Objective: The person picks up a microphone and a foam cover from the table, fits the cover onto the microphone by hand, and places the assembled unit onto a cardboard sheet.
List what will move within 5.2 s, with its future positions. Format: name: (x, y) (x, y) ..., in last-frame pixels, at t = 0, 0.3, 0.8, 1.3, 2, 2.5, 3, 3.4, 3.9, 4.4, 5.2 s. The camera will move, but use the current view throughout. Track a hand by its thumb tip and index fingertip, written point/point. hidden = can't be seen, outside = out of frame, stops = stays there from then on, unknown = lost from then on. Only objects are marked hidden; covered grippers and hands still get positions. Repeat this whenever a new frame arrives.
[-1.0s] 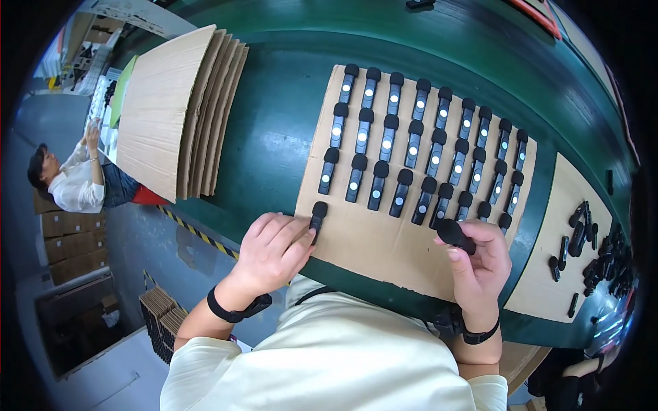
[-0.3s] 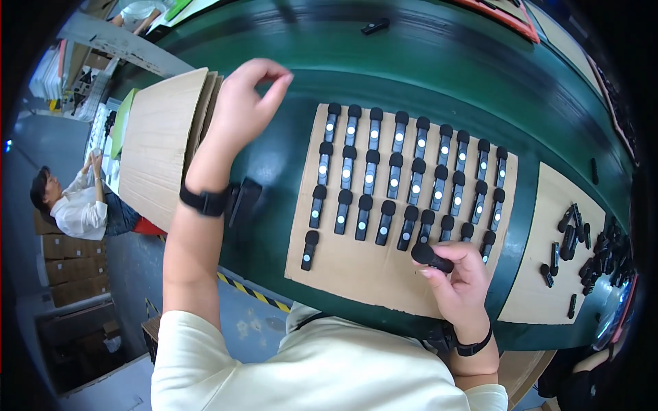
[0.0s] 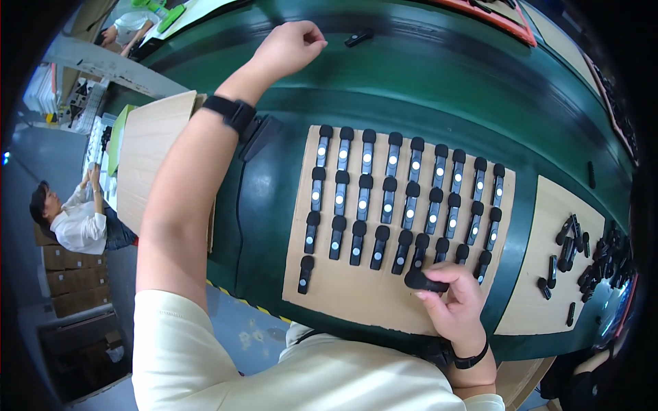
black microphone with foam cover: (426, 282) (423, 288) (426, 283) (422, 295) (426, 308) (424, 307) (420, 310) (413, 306) (408, 307) (405, 308) (364, 319)
black microphone with foam cover: (358, 39) (356, 33) (380, 83) (326, 297) (363, 302) (361, 303) (361, 297) (389, 303) (391, 297) (390, 301) (345, 316)
left hand: (322, 45)/(316, 40) (350, 42)/(337, 37) (307, 54)/(296, 45) (323, 303)/(319, 281) (358, 310)/(363, 292) (360, 312)/(362, 291) (365, 307)/(366, 286) (383, 310)/(396, 287) (385, 307)/(397, 278) (386, 310)/(397, 282) (341, 317)/(345, 308)
right hand: (415, 294)/(429, 276) (412, 301)/(423, 282) (416, 294)/(426, 275) (410, 305)/(421, 284) (412, 314)/(424, 296) (411, 313)/(421, 295) (413, 314)/(420, 300) (409, 313)/(426, 281) (407, 312)/(417, 278) (405, 311)/(412, 281) (370, 323)/(370, 314)

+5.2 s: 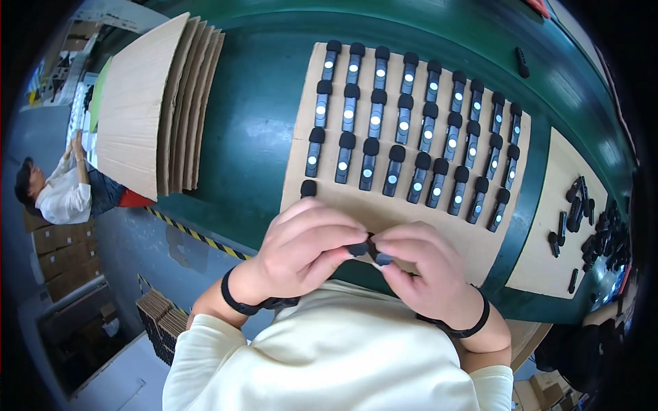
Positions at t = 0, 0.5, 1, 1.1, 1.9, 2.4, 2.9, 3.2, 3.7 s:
black microphone with foam cover: (378, 253) (358, 222) (357, 215) (356, 215) (356, 215) hidden hidden hidden hidden
black microphone with foam cover: (357, 248) (338, 214) (337, 206) (332, 208) (333, 216) (333, 216) hidden hidden hidden
black microphone with foam cover: (522, 63) (522, 63) (522, 63) (522, 63) (469, 26) (406, 223) (417, 243) stops
left hand: (350, 251)/(356, 238) (327, 248)/(330, 243) (328, 244)/(332, 235) (322, 244)/(324, 234) (293, 209)/(290, 200) (380, 240)/(387, 198) (391, 249)/(402, 224) (392, 251)/(400, 227) (401, 253)/(414, 225)
right hand: (383, 260)/(386, 246) (365, 253)/(357, 241) (379, 238)/(369, 214) (412, 205)/(404, 176) (486, 42)/(477, 26) (416, 248)/(431, 208) (419, 257)/(437, 227) stops

